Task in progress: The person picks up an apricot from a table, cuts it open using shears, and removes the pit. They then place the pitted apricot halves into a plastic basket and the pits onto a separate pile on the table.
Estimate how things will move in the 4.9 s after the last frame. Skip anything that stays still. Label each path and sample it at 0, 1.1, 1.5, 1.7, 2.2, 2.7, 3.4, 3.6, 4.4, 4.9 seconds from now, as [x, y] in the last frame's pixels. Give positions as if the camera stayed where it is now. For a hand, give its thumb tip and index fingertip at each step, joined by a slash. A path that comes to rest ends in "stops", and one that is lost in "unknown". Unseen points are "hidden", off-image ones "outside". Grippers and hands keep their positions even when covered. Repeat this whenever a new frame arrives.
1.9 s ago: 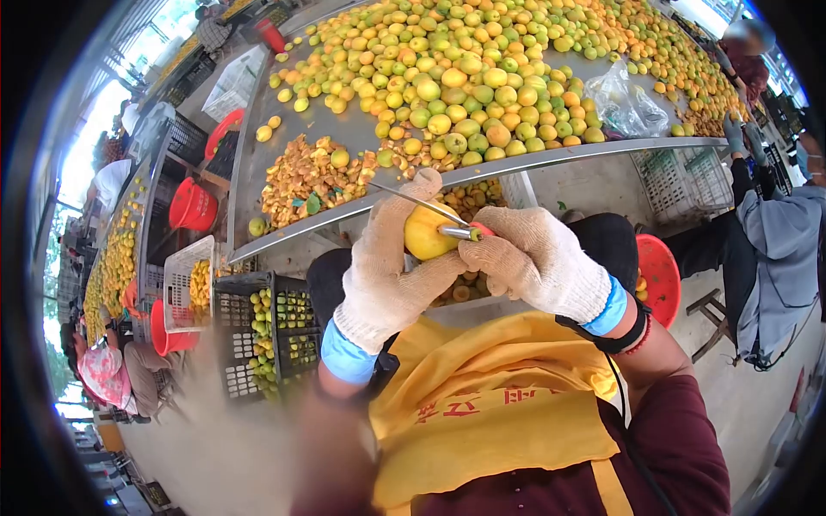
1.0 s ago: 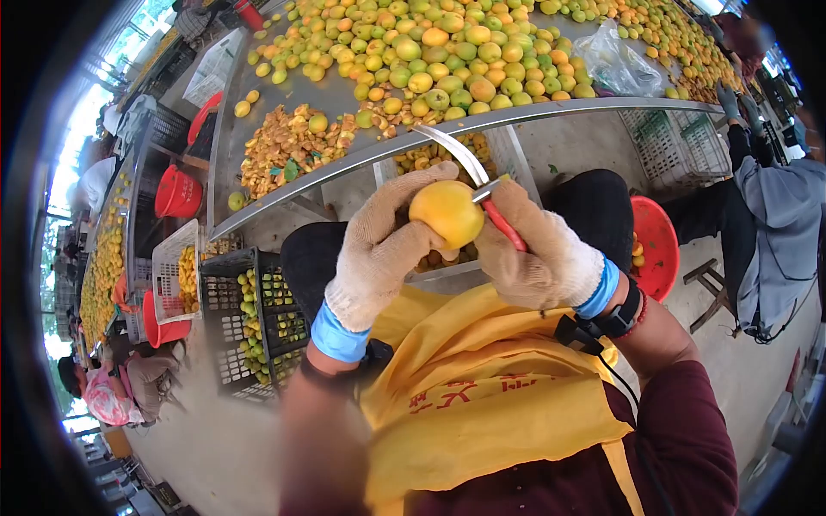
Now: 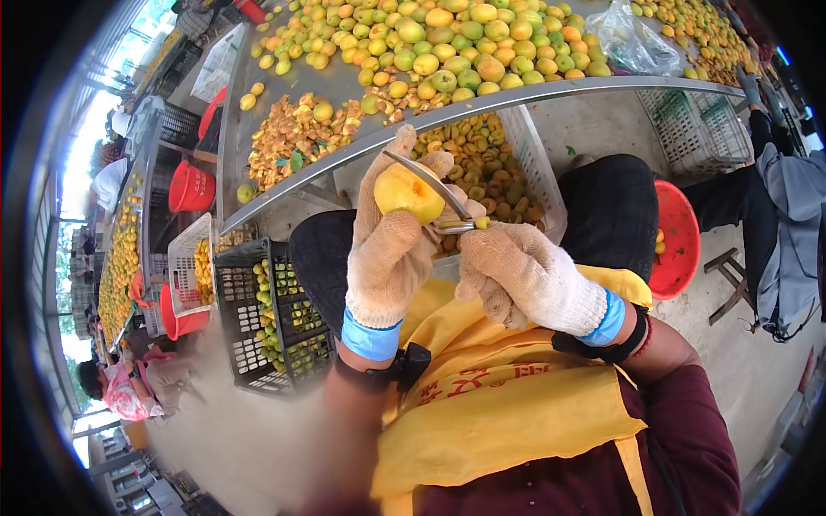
red-handled curved pitting knife: [472, 223] [484, 201] [487, 204] [470, 188] [479, 205] [488, 194] [455, 167] [458, 171] [467, 189] [484, 145]
yellow-orange apricot: [408, 192] [440, 170] [426, 163] [437, 156] [451, 173] [458, 171] [434, 143] [438, 149] [443, 150] [481, 181]
left hand: [395, 212]/[406, 137] [462, 184]/[448, 127] [414, 148]/[445, 133] [407, 137]/[458, 123] [424, 149]/[457, 145] [427, 152]/[464, 154] [449, 135]/[449, 138] [454, 144]/[439, 132] [436, 136]/[451, 138] [513, 199]/[484, 150]
right hand: [469, 237]/[452, 266] [489, 220]/[490, 278] [486, 220]/[497, 286] [471, 206]/[471, 254] [471, 219]/[481, 230] [483, 201]/[488, 244] [451, 169]/[456, 215] [455, 175]/[460, 225] [459, 205]/[470, 232] [483, 149]/[483, 170]

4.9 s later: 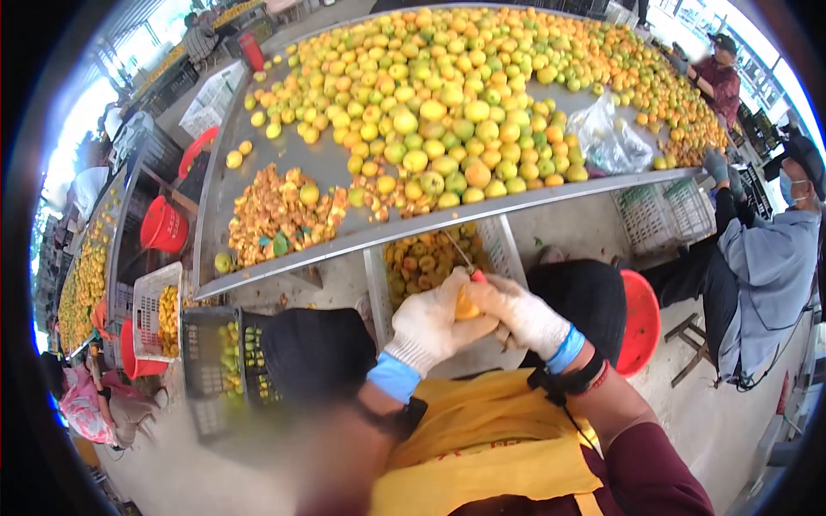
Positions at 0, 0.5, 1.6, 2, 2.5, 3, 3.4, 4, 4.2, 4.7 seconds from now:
red-handled curved pitting knife: [474, 271] [477, 258] [498, 250] [515, 242] [526, 228] [500, 218] [483, 206] [492, 207] [496, 199] [455, 242]
yellow-orange apricot: [467, 303] [447, 292] [452, 289] [443, 298] [452, 305] [458, 305] [453, 295] [453, 299] [452, 287] [434, 276]
pulpy apricot pit: hidden hidden [449, 286] [443, 295] [450, 300] [449, 288] [448, 280] [447, 269] [453, 263] [445, 263]
left hand: [494, 319]/[470, 270] [482, 295]/[480, 269] [426, 268]/[454, 263] [416, 266]/[455, 265] [431, 267]/[459, 276] [431, 264]/[446, 263] [435, 254]/[452, 257] [433, 257]/[456, 256] [430, 246]/[447, 247] [430, 242]/[431, 231]
right hand: [475, 281]/[469, 291] [475, 269]/[459, 275] [480, 263]/[475, 253] [531, 193]/[501, 220] [502, 210]/[482, 235] [472, 218]/[456, 231] [464, 216]/[450, 228] [471, 200]/[459, 226] [482, 185]/[470, 211] [438, 242]/[442, 257]

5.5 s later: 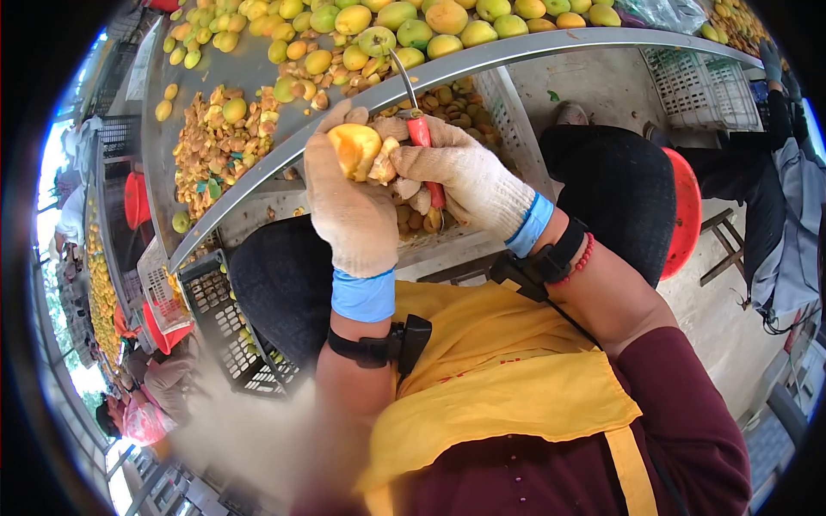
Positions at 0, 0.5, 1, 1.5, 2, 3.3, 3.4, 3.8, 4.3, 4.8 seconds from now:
red-handled curved pitting knife: [417, 125] [452, 122] [480, 116] [514, 110] [686, 195] [735, 189] [730, 169] [636, 196] [481, 268] [352, 303]
yellow-orange apricot: [354, 150] [335, 157] [685, 166] [675, 295] hidden [699, 166] [672, 143] hidden hidden hidden
green-yellow apricot: hidden hidden hidden [459, 10] outside [443, 63] [449, 83] [386, 175] [323, 223] [243, 237]
left hand: [307, 141]/[344, 108] [280, 149]/[337, 107] [629, 73]/[665, 54] [472, 17]/outside outside [399, 47]/[454, 24] [397, 67]/[467, 39] [283, 215]/[386, 61] [243, 255]/[349, 98] [163, 281]/[263, 143]
right hand: [398, 152]/[384, 144] [430, 140]/[427, 134] [433, 141]/[428, 142] [502, 108]/[480, 119] [684, 203]/[683, 206] [709, 185]/[709, 178] [702, 175]/[698, 163] [615, 240]/[573, 236] [459, 320]/[429, 302] [341, 352]/[375, 337]

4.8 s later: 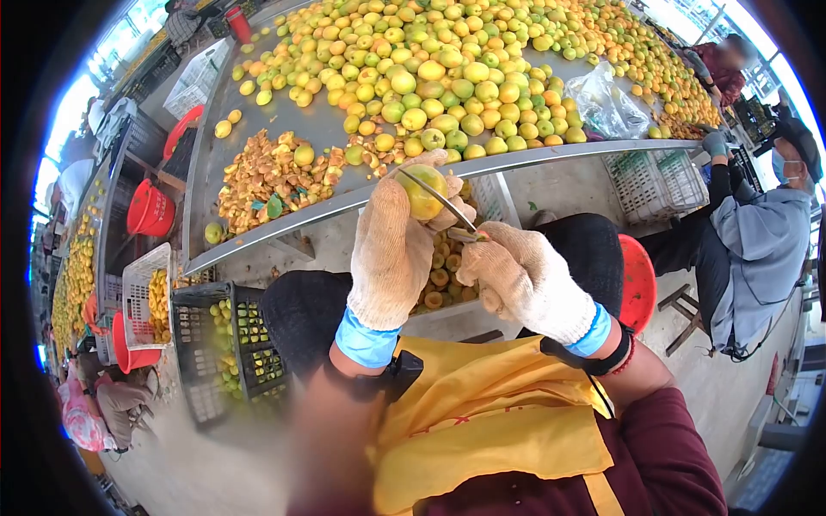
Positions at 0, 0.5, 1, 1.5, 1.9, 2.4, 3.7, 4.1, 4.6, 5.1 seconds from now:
red-handled curved pitting knife: [474, 233] [457, 229] [443, 224] [413, 221] [393, 217] [391, 223] [410, 211] [424, 213] [440, 225] [443, 218]
green-yellow apricot: [421, 191] [418, 190] [425, 185] [385, 177] [362, 179] [358, 187] hidden hidden hidden hidden
left hand: [371, 184]/[431, 158] [430, 191]/[437, 161] [411, 172]/[420, 144] [355, 166]/[415, 167] [328, 164]/[389, 150] [336, 165]/[388, 170] [376, 179]/[391, 197] [377, 180]/[394, 195] [387, 191]/[408, 208] [409, 203]/[407, 178]
right hand: [472, 249]/[466, 274] [462, 238]/[440, 250] [438, 240]/[436, 249] [411, 219]/[418, 247] [384, 219]/[394, 235] [383, 235]/[393, 229] [406, 217]/[427, 244] [419, 222]/[433, 231] [431, 235]/[443, 245] [442, 227]/[443, 246]

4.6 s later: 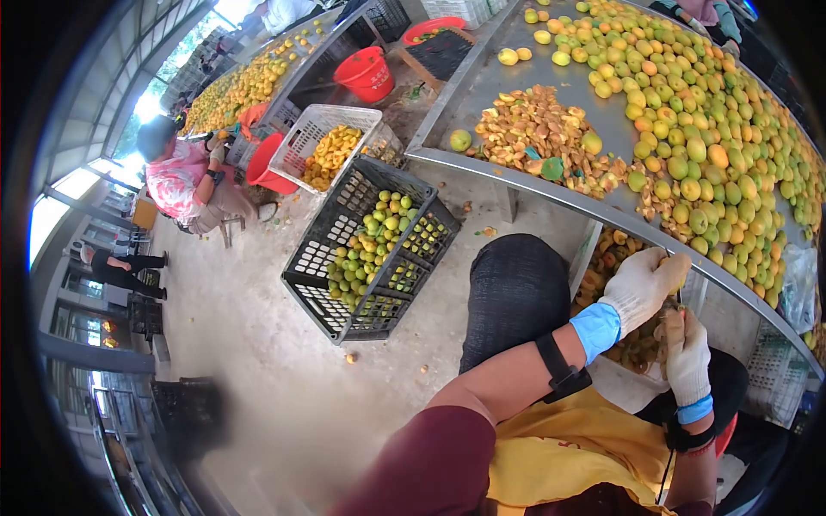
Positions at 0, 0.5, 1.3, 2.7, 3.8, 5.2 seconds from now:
red-handled curved pitting knife: [679, 304] [692, 305] [719, 255] [787, 280] [738, 254] [740, 267]
left hand: [680, 253]/[673, 273] [687, 277]/[699, 257] [706, 306]/[707, 268] [691, 244]/[706, 276] [697, 268]/[695, 262] [706, 258]/[698, 273]
right hand: [672, 308]/[666, 319] [690, 313]/[673, 324] [718, 262]/[697, 267] [778, 275]/[768, 268] [732, 249]/[722, 235] [735, 243]/[727, 237]

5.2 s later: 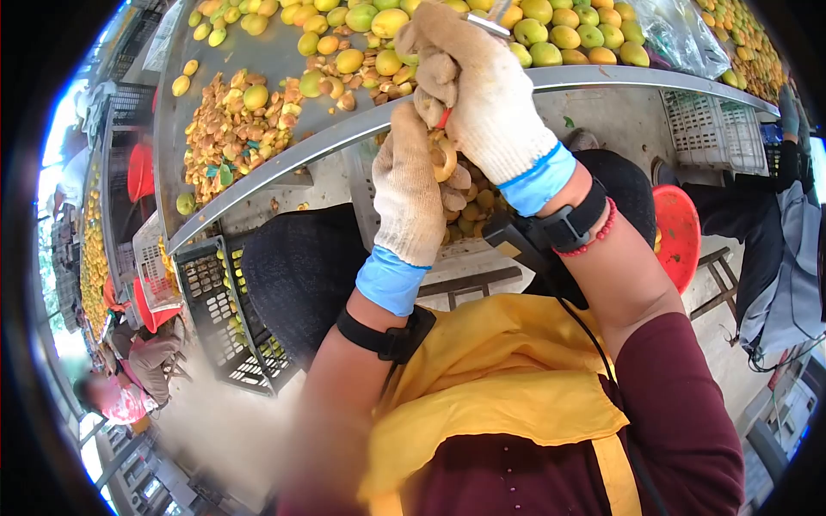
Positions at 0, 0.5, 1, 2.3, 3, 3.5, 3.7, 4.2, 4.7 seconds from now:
red-handled curved pitting knife: [467, 64] [481, 69] [502, 44] [606, 35] [621, 52] [602, 50] [557, 79] [511, 64] [504, 87]
green-yellow apricot: [441, 156] [441, 167] [404, 126] [278, 37] [426, 109] hidden hidden hidden hidden
yellow apricot: hidden hidden hidden hidden hidden hidden [377, 1] [452, 18] [461, 38]
brown apricot pit: [436, 154] [434, 168] [389, 139] hidden hidden hidden hidden hidden hidden
left hand: [400, 106]/[435, 120] [434, 126]/[454, 116] [367, 76]/[421, 87] [295, 37]/[285, 23] [390, 50]/[381, 39] [411, 22]/[380, 28] outside/[391, 4] outside [410, 12]/[456, 8]
right hand: [410, 48]/[395, 53] [445, 35]/[427, 68] outside outside outside/[599, 4] [594, 6]/[566, 12] [544, 36]/[517, 73] [506, 66]/[478, 51] [491, 92]/[478, 87]

